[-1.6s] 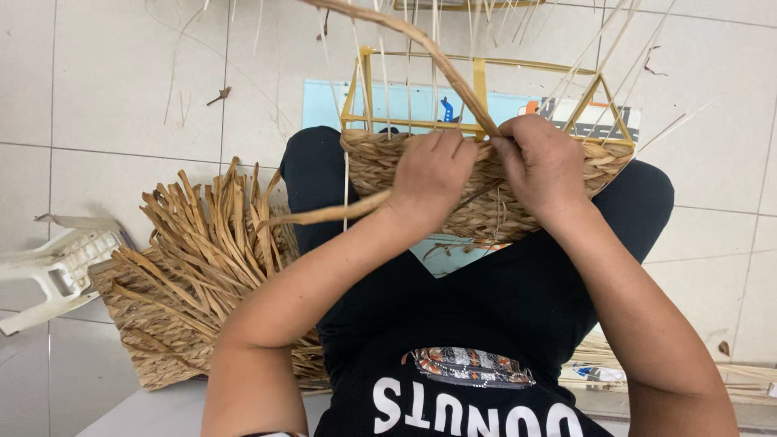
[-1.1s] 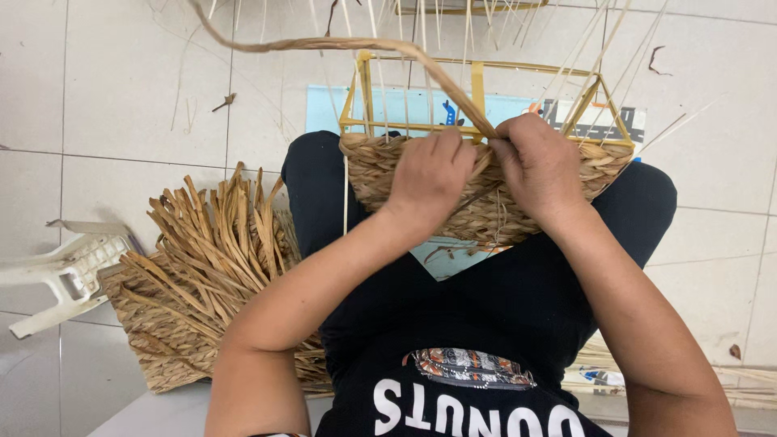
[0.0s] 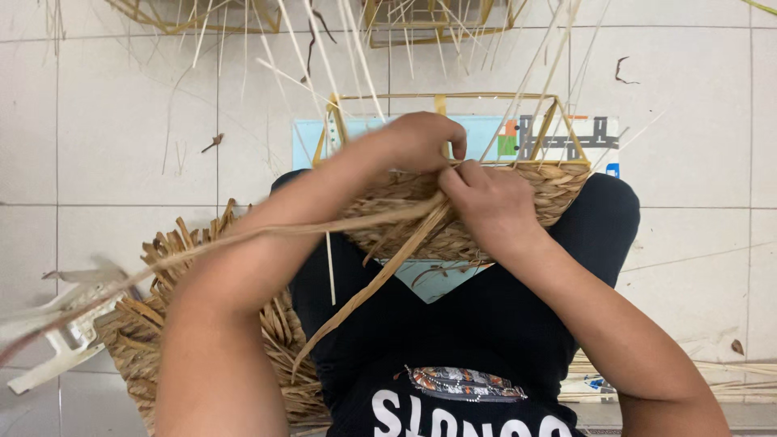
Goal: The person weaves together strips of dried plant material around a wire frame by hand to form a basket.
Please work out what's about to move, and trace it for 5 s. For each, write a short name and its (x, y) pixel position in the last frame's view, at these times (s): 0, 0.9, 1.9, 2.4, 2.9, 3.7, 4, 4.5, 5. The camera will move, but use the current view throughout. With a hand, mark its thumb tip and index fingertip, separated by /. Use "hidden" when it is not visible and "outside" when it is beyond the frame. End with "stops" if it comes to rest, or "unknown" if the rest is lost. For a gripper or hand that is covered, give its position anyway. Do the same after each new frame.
long brown dried plant strip: (231, 240) (294, 249) (486, 309) (419, 158) (390, 113) (395, 78) hidden hidden hidden
tapered tan dried plant strip: (370, 289) (375, 273) stops
left hand: (443, 162)/(455, 152) (437, 177)/(447, 177) (420, 161)/(423, 147) (398, 152)/(399, 150) (354, 97)/(352, 105) (364, 71)/(364, 64) (423, 162)/(422, 161) (408, 163)/(415, 164) (415, 158)/(431, 153)
right hand: (457, 187)/(453, 179) (452, 195)/(449, 173) (449, 193)/(453, 180) (457, 203)/(464, 193) (496, 196)/(491, 180) (458, 179)/(472, 159) (454, 174)/(476, 159) (460, 178)/(467, 169) (422, 187)/(417, 174)

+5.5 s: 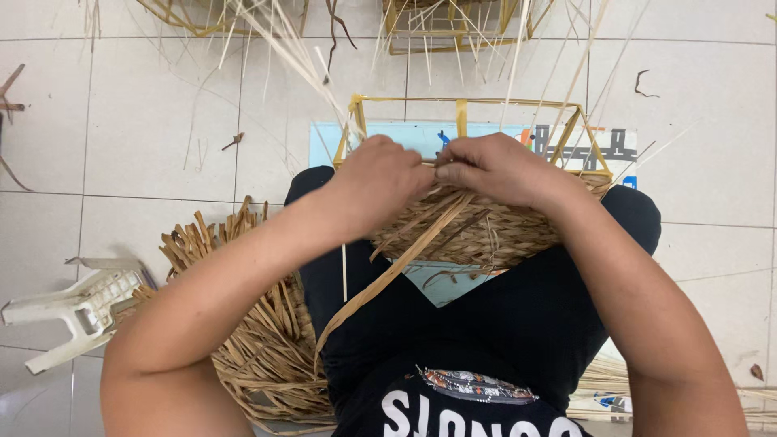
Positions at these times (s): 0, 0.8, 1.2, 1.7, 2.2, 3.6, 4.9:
woven basket with yellow wire frame: (474, 198) (480, 191) (476, 187) (476, 182) (473, 186) (474, 192) (480, 191)
long brown dried plant strip: hidden (458, 220) (472, 236) (392, 345) (371, 280) hidden (323, 167)
tapered tan dried plant strip: (379, 282) (379, 282) (379, 282) (379, 282) (308, 216) (321, 203) (306, 202)
left hand: (415, 187)/(411, 185) (410, 225)/(414, 222) (398, 223)/(405, 214) (372, 164)/(386, 165) (426, 181)/(428, 171) (450, 160)/(449, 146) (418, 150)/(418, 140)
right hand: (444, 183)/(448, 175) (496, 266)/(488, 259) (497, 310)/(472, 282) (401, 325)/(363, 280) (485, 156)/(480, 126) (464, 168)/(467, 156) (462, 144)/(464, 138)

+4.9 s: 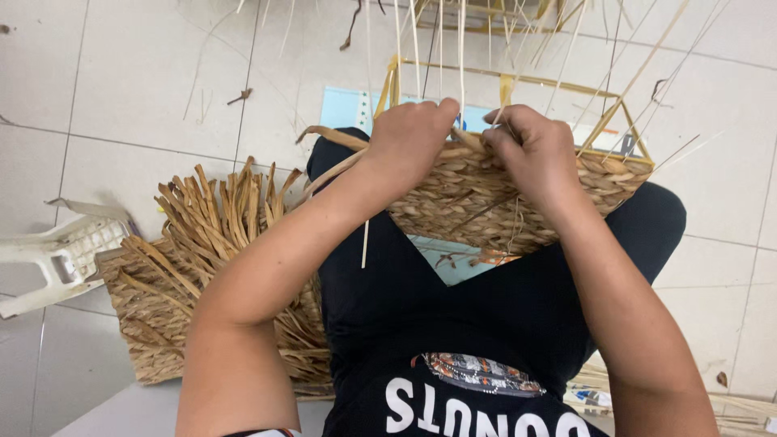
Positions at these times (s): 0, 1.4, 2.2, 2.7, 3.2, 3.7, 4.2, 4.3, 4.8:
woven basket with yellow wire frame: (504, 180) (510, 176) (507, 174) (515, 174) (528, 176) stops
long brown dried plant strip: (340, 138) (328, 153) (307, 170) (424, 125) (388, 143) (353, 160) (320, 177) (323, 173) (299, 154)
tapered tan dried plant strip: (338, 170) (322, 171) (320, 167) (321, 157) (403, 133) (363, 118) (460, 149) (463, 152) hidden
left hand: (440, 132)/(442, 121) (427, 136)/(427, 129) (414, 138)/(415, 128) (417, 150)/(416, 140) (473, 116)/(464, 124) (433, 139)/(435, 127) (447, 169)/(421, 161) (444, 174)/(424, 167) (420, 136)/(419, 135)
right hand: (488, 130)/(491, 124) (461, 141)/(459, 134) (463, 135)/(469, 113) (446, 142)/(454, 133) (485, 149)/(497, 139) (469, 147)/(465, 136) (473, 125)/(467, 118) (472, 126)/(467, 119) (462, 135)/(473, 125)

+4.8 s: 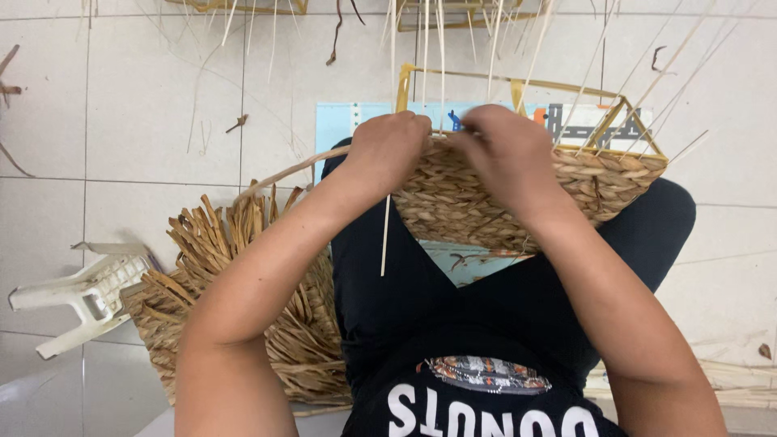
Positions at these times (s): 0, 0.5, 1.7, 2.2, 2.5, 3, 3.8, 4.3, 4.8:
long brown dried plant strip: (297, 168) (397, 48) (304, 187) (405, 149) (379, 175) (336, 219) hidden hidden (435, 168)
tapered tan dried plant strip: hidden hidden hidden (390, 116) (310, 113) (277, 178) (321, 129) (319, 131) (337, 132)
left hand: (415, 138)/(414, 138) (433, 130)/(438, 111) (404, 139)/(403, 134) (392, 159)/(391, 149) (413, 130)/(421, 111) (410, 171)/(424, 149) (417, 180)/(411, 157) (416, 148)/(410, 146) (428, 189)/(426, 183)
right hand: (455, 135)/(465, 124) (452, 144)/(458, 134) (447, 127)/(450, 117) (426, 141)/(432, 135) (436, 140)/(444, 132) (426, 135)/(427, 127) (430, 127)/(431, 126) (428, 129)/(429, 127) (426, 140)/(425, 129)

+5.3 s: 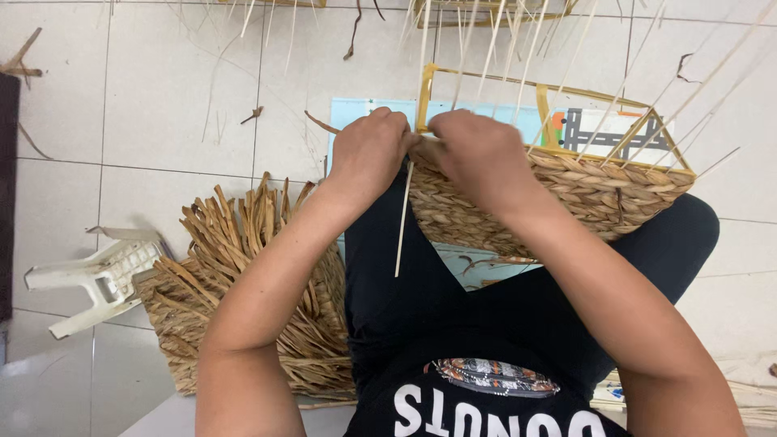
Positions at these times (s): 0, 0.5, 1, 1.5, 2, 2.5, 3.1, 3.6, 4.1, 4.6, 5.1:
long brown dried plant strip: (365, 122) (261, 61) (315, 37) (347, 104) (456, 228) (436, 172) (466, 182) (426, 144) (373, 111) (281, 88) (579, 162)
tapered tan dried plant strip: (330, 129) (313, 140) (309, 137) (304, 154) (316, 151) (315, 161) (315, 161) (315, 161) (315, 161) (315, 161) (316, 141)
left hand: (413, 137)/(396, 139) (404, 132)/(405, 113) (401, 125)/(385, 108) (408, 140)/(411, 128) (417, 137)/(409, 121) (413, 130)/(418, 119) (400, 125)/(404, 116) (387, 116)/(390, 114) (346, 97)/(346, 95) (329, 113)/(347, 121) (407, 150)/(405, 143)
right hand: (426, 144)/(441, 135) (425, 140)/(432, 135) (427, 134)/(430, 129) (429, 138)/(432, 134) (430, 150)/(430, 138) (423, 152)/(424, 132) (441, 141)/(428, 121) (447, 145)/(427, 119) (450, 143)/(431, 115) (441, 149)/(424, 113) (433, 161)/(432, 150)

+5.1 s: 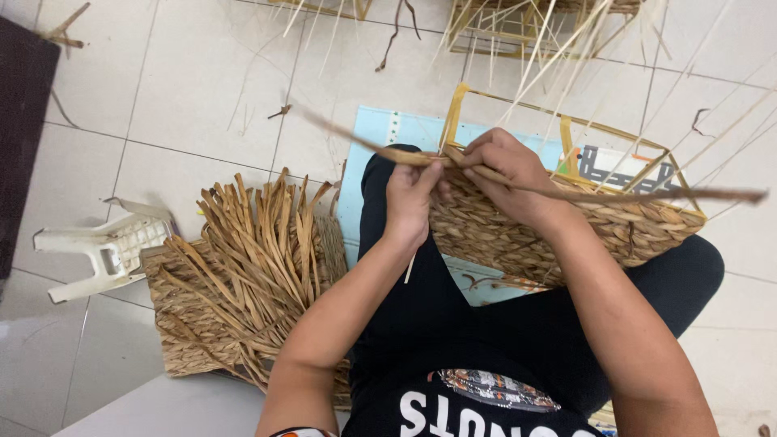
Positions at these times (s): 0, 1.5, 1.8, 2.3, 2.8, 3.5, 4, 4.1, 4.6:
long brown dried plant strip: (607, 197) (467, 280) (469, 286) (546, 318) (380, 170) (388, 196) (389, 233) (388, 233) (383, 231)
tapered tan dried plant strip: (370, 146) (461, 117) (458, 115) hidden hidden (473, 99) (489, 93) (488, 92) (398, 183)
left hand: (439, 165)/(437, 158) (449, 142)/(456, 134) (450, 147)/(462, 141) (461, 166)/(464, 149) (450, 151)/(453, 144) (436, 146)/(438, 131) (440, 157)/(449, 141) (443, 156)/(446, 145) (434, 140)/(431, 136)
right hand: (465, 178)/(466, 168) (461, 134)/(475, 96) (461, 135)/(477, 109) (418, 195)/(396, 160) (463, 144)/(463, 139) (457, 137)/(467, 142) (458, 147)/(461, 128) (459, 148)/(461, 128) (460, 153)/(460, 134)

